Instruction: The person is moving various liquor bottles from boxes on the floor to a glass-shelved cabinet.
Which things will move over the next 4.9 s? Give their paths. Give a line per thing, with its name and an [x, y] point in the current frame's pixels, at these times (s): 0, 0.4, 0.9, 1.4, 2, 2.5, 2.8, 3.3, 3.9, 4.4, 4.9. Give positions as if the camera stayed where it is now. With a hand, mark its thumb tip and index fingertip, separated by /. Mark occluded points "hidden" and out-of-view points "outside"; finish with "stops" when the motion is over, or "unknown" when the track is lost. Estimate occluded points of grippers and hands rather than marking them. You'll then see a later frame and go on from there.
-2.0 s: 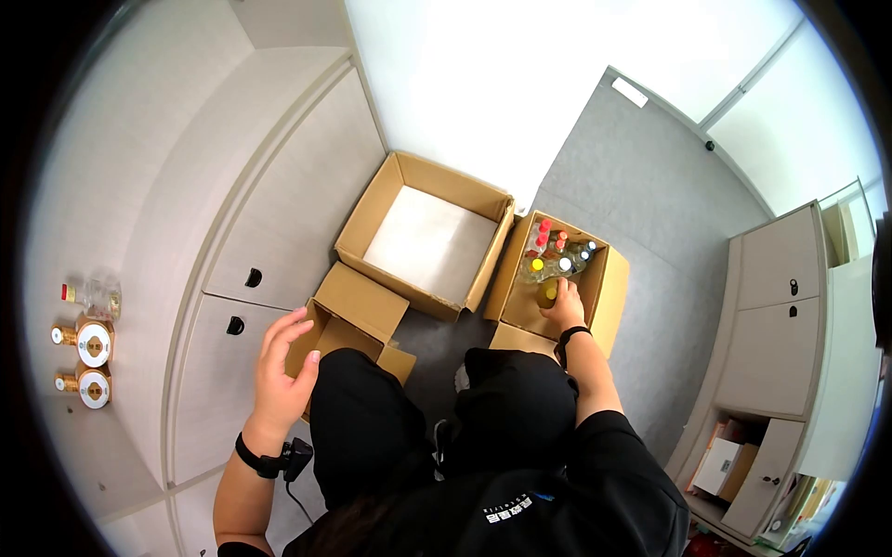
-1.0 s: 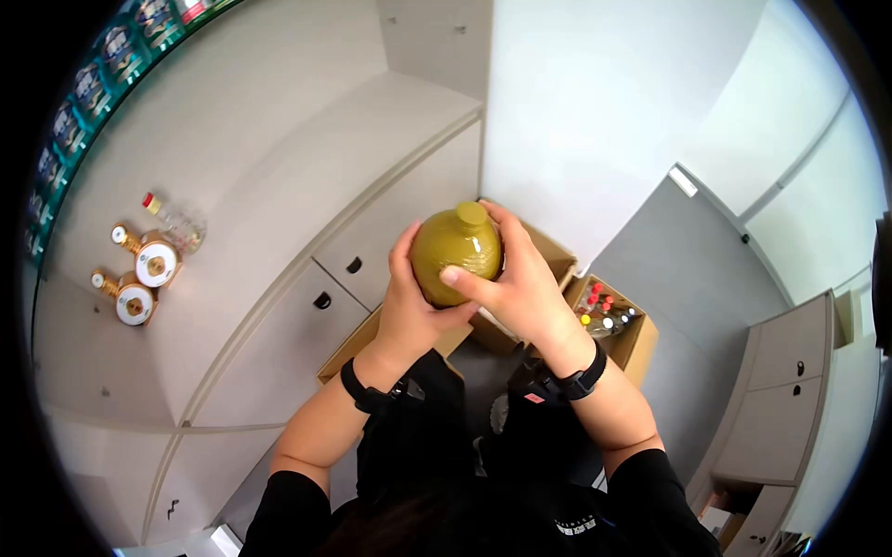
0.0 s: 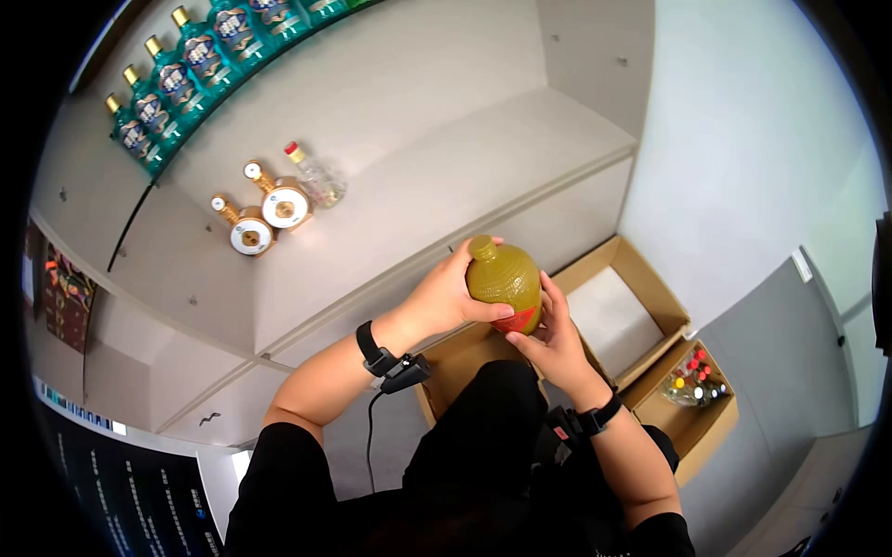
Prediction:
olive-green round bottle with red label: [503, 284] [402, 205] [366, 206] [364, 201] [359, 184] [355, 174] [353, 172] [355, 166] [357, 162] [348, 160] [348, 160]
left hand: [508, 309]/[499, 238] [414, 214]/[390, 168] [374, 208]/[350, 174] [372, 201]/[348, 170] [365, 182]/[345, 146] [360, 173]/[348, 150] [354, 170]/[344, 150] [351, 162]/[347, 142] [346, 162]/[345, 141] [432, 189]/[428, 154] [592, 347]/[602, 341]
right hand: [509, 334]/[537, 269] [520, 329]/[522, 292] [538, 317]/[538, 288] [555, 311]/[555, 290] [564, 312]/[564, 291] [569, 313]/[569, 292] [571, 312]/[573, 292] [577, 316]/[578, 296] [580, 320]/[581, 300] [574, 319]/[576, 302] [679, 317]/[680, 309]

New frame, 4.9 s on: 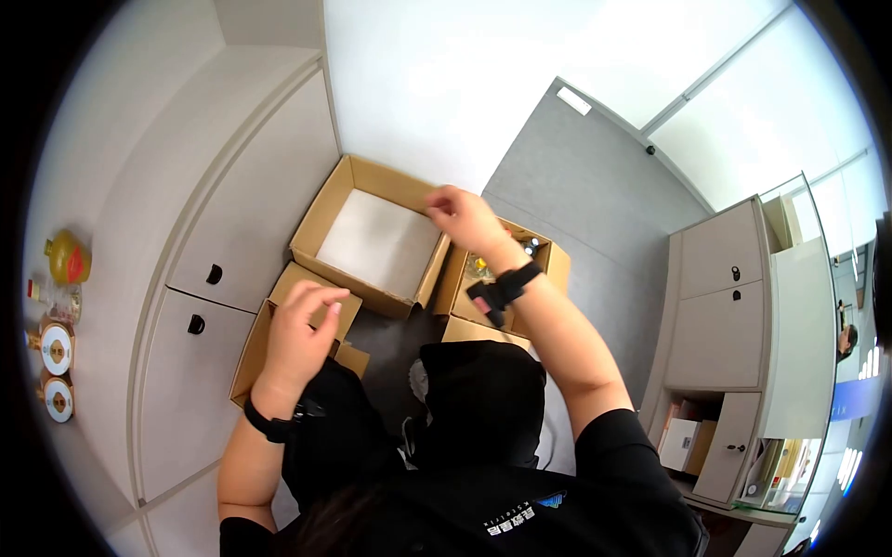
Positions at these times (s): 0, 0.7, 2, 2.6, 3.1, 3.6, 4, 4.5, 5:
square clear bottle with silver cap: [498, 262] [498, 262] [439, 229] [254, 340] [152, 327] [111, 271] [115, 267] [97, 251] [95, 231]
left hand: [336, 302]/[342, 289] [322, 326]/[329, 315] [328, 309]/[326, 281] [290, 349]/[266, 300] [161, 336]/[132, 302] [105, 271]/[91, 257] [105, 268]/[93, 258] [91, 241]/[63, 224] [86, 221]/[70, 194]
right hand: [431, 207]/[430, 198] [508, 265]/[509, 249] [463, 216]/[473, 202] [271, 336]/[275, 304] [264, 354]/[249, 303] [295, 327]/[287, 300] [299, 319]/[293, 293] [307, 321]/[300, 292] [313, 320]/[308, 293]

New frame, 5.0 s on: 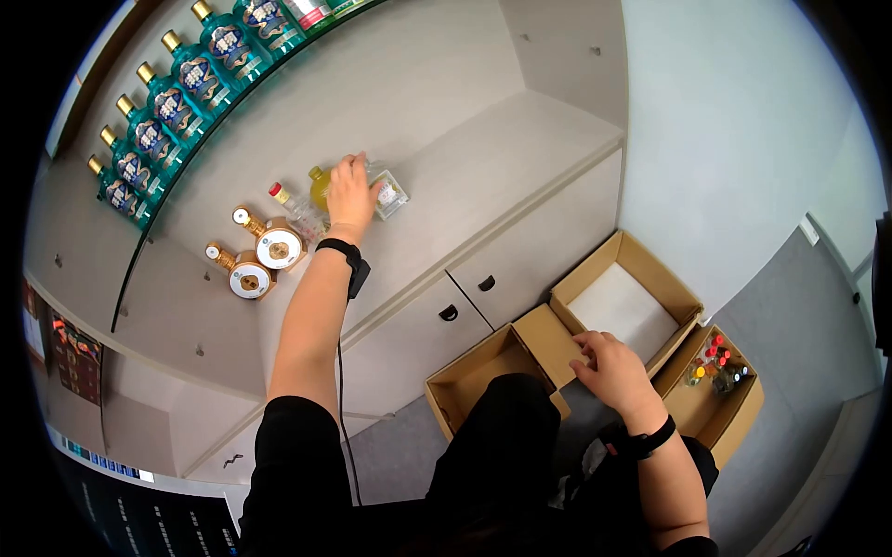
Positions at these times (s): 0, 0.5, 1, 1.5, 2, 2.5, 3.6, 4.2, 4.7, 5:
square clear bottle with silver cap: [385, 191] [377, 178] [373, 173] [371, 170] [370, 169] stops
left hand: [376, 178]/[367, 148] [367, 176]/[368, 158] [358, 174]/[364, 156] [359, 180]/[363, 152] [357, 179]/[361, 152] [357, 180]/[360, 151] [571, 365]/[584, 358] [514, 365]/[522, 357] [517, 367]/[525, 361] [521, 366]/[529, 360]
right hand: [575, 361]/[579, 339] [581, 366]/[586, 343] [577, 365]/[584, 345] [579, 363]/[586, 345] [579, 364]/[586, 345] [577, 364]/[584, 346] [689, 333]/[694, 327] [697, 374]/[695, 358] [694, 376]/[703, 378] [695, 376]/[703, 377]

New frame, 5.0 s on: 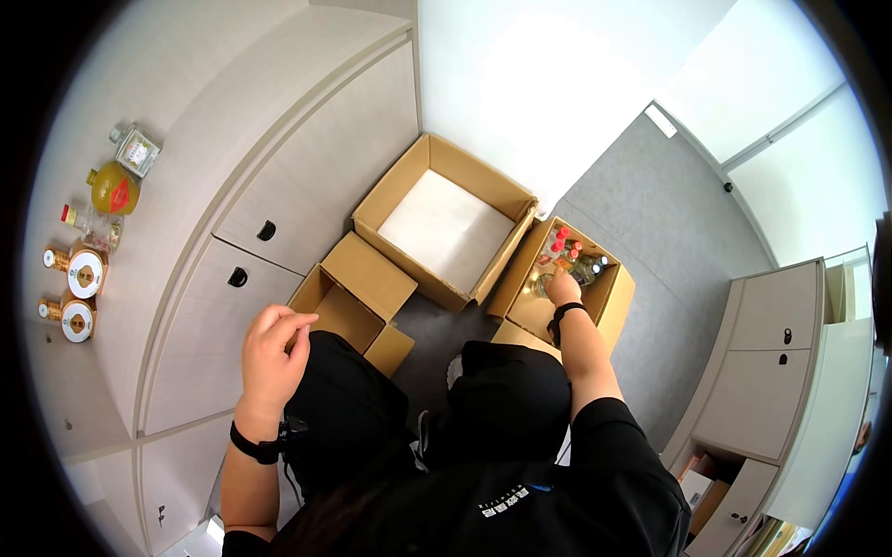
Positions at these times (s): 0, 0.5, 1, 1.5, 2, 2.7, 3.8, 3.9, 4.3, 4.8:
round clear bottle with yellow cap: [539, 283] [551, 270] [475, 256] [293, 309] [148, 190] [165, 162] [156, 133] [157, 129] [156, 125] [157, 121]
left hand: [303, 324]/[309, 314] [327, 322]/[333, 312] [403, 323]/[385, 241] [337, 324]/[299, 258] [178, 191]/[151, 156] [179, 147]/[155, 136] [163, 128]/[151, 110] [162, 129]/[152, 107] [166, 135]/[156, 105] [166, 140]/[158, 107]
right hand: [545, 274]/[556, 273] [554, 266]/[562, 253] [493, 254]/[499, 225] [301, 313]/[292, 260] [329, 294]/[321, 269] [352, 282]/[350, 263] [375, 291]/[376, 272] stops

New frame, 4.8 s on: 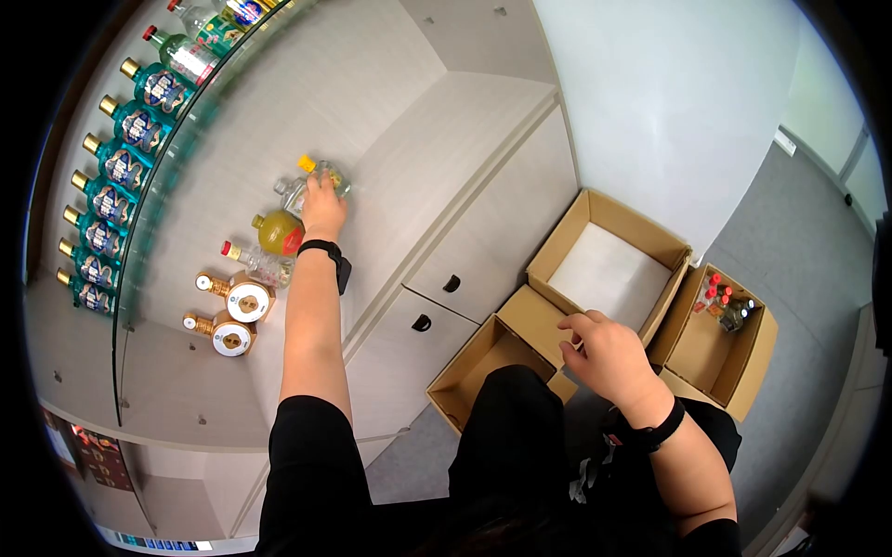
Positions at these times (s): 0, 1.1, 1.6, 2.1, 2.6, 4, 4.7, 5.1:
flat clear bottle with red cap and red label: hidden [711, 302] [711, 302] [711, 302] [708, 297] [587, 302] [492, 297] [383, 201]
left hand: [338, 197]/[325, 166] [477, 239]/[480, 218] [572, 346]/[580, 340] [528, 365]/[533, 361] [501, 378]/[507, 374] [569, 332]/[555, 280] [514, 302]/[499, 263] [388, 201]/[373, 186]
right hand: [566, 343]/[567, 327] [587, 315]/[586, 298] [692, 273]/[691, 269] [714, 301]/[717, 288] [705, 294]/[709, 288] [613, 262]/[623, 255] [544, 306]/[541, 271] [555, 305]/[549, 284]

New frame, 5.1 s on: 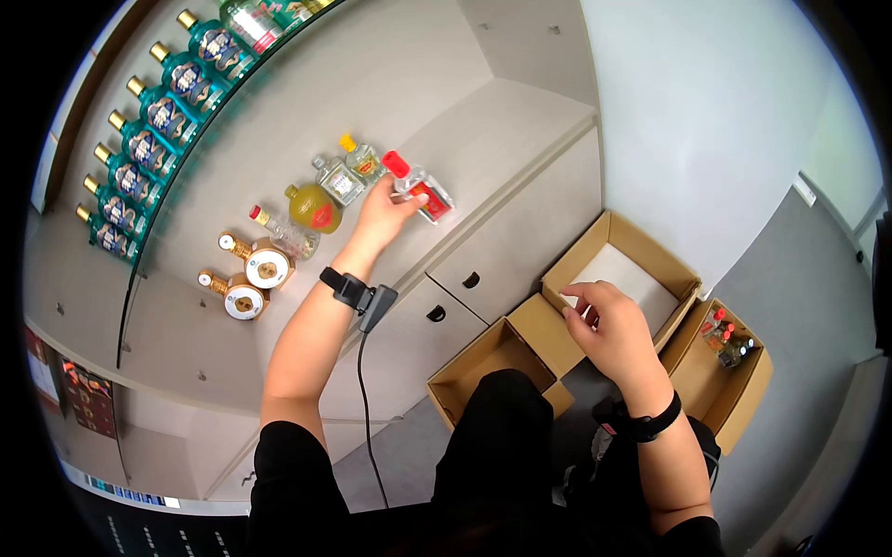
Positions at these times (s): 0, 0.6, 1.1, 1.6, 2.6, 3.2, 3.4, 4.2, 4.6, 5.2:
flat clear bottle with red cap and red label: [422, 191] [405, 168] [402, 153] [399, 144] [396, 139] stops
left hand: [426, 192]/[413, 175] [402, 166]/[373, 138] [393, 150]/[369, 111] [387, 144]/[386, 122] [391, 160]/[388, 126] [390, 167]/[381, 139] [389, 168]/[381, 142] [551, 220]/[562, 199] [624, 342]/[625, 338] [559, 363]/[558, 359]
right hand: [571, 309]/[568, 289] [570, 316]/[566, 303] [574, 316]/[574, 303] [581, 321]/[580, 308] [572, 327]/[578, 314] [576, 324]/[577, 312] [577, 325]/[578, 313] [614, 294]/[614, 281] [694, 282]/[693, 278] [715, 314]/[718, 307]

